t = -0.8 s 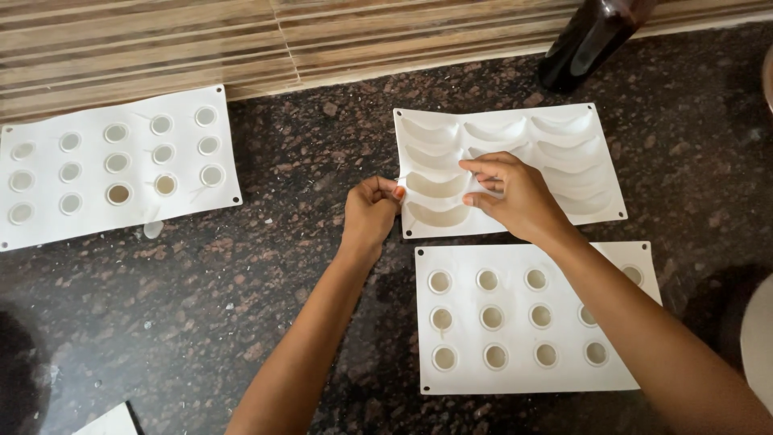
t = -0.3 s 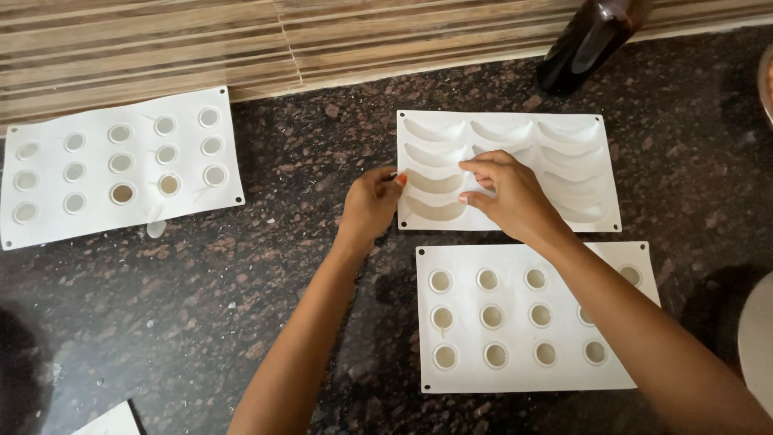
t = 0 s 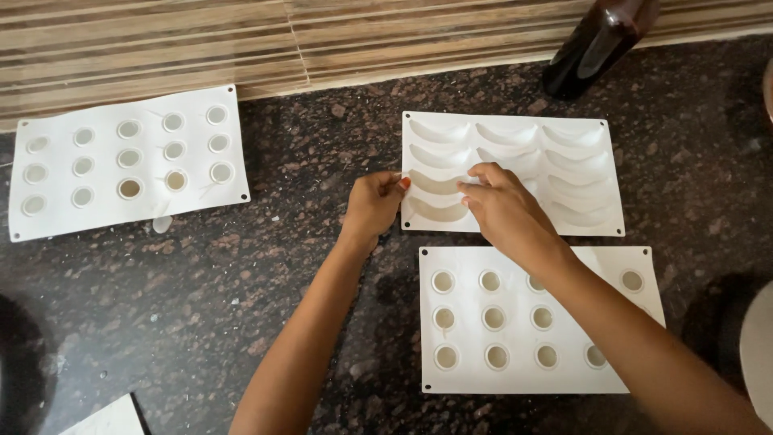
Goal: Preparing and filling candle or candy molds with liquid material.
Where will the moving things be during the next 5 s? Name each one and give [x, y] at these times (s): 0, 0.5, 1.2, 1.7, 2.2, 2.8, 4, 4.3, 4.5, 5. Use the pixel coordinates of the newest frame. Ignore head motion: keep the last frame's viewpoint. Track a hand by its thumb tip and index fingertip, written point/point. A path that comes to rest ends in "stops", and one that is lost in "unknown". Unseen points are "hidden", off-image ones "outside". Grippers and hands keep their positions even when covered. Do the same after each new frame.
white crescent-cavity silicone mold: [511, 173] [491, 168] [491, 168] [491, 168] [491, 168] [491, 168] [491, 168] [491, 168] [491, 168] hidden
metal bench scraper with dark handle: [111, 421] [111, 421] [111, 421] outside [154, 376] [265, 251] [218, 262] [215, 299] [192, 327] [17, 418]
small white wax drip: [162, 224] [162, 224] [162, 224] [162, 224] [162, 224] [162, 224] [168, 224] [153, 258] [109, 294] outside
left hand: [407, 180]/[411, 184] [386, 197]/[384, 191] outside outside/[42, 417] [115, 347]/[115, 350] [171, 251]/[175, 212] [173, 262]/[184, 215] [124, 298]/[131, 256] [13, 344]/[19, 336] outside
right hand: [466, 203]/[459, 189] [481, 210]/[447, 185] [195, 298]/[203, 283] outside/[179, 386] [168, 367]/[184, 346] [266, 242]/[286, 241] [217, 254]/[235, 247] [215, 295]/[233, 282] [186, 324]/[207, 302] outside/[20, 386]

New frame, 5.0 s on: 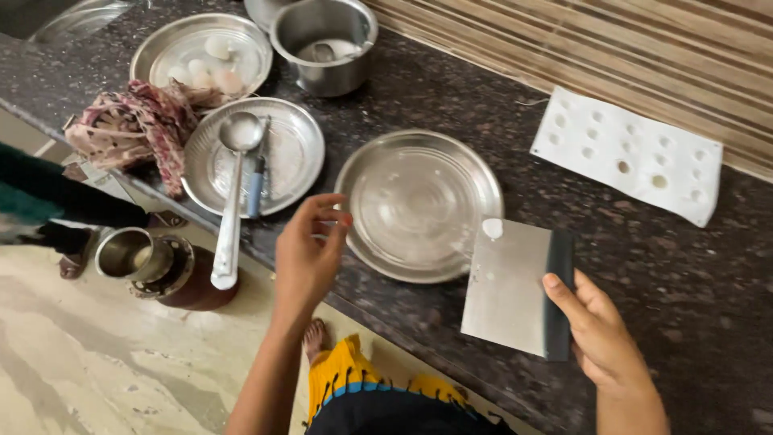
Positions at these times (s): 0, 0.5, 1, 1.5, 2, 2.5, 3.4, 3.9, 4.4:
metal bench scraper with dark handle: [519, 288] [407, 200] [359, 177] [377, 219] [354, 213] [370, 206] [403, 270] [391, 262] [379, 246]
small white wax drip: [492, 228] [413, 149] [364, 131] [384, 170] [364, 166] [389, 151] [429, 209] [418, 199] [407, 186]
pink patterned cloth: [139, 130] [139, 130] [139, 130] [168, 135] outside outside stops
ribbed steel plate with ladle and knife: [254, 157] [254, 157] [254, 157] [254, 157] [254, 157] [254, 157] [264, 158] [294, 149] [281, 129]
steel plate with molded wax pieces: [202, 60] [202, 60] [202, 60] [202, 60] [202, 60] [202, 60] [202, 60] [202, 60] [213, 93]
large empty steel plate: [418, 205] [418, 205] [418, 205] [418, 205] [418, 205] [418, 205] [418, 205] [453, 201] [461, 212]
left hand: [345, 223]/[340, 199] [207, 191]/[203, 173] [161, 168]/[151, 148] [177, 156]/[167, 125] outside [190, 167]/[182, 156] [248, 193]/[249, 170] [295, 193]/[289, 175] [191, 159]/[203, 153]
right hand: [550, 278]/[534, 268] [447, 201]/[450, 192] [399, 175]/[401, 178] [415, 216]/[421, 217] [393, 207]/[400, 207] [404, 216]/[415, 210] [433, 284]/[446, 275] [424, 270]/[436, 266] [414, 252]/[421, 249]

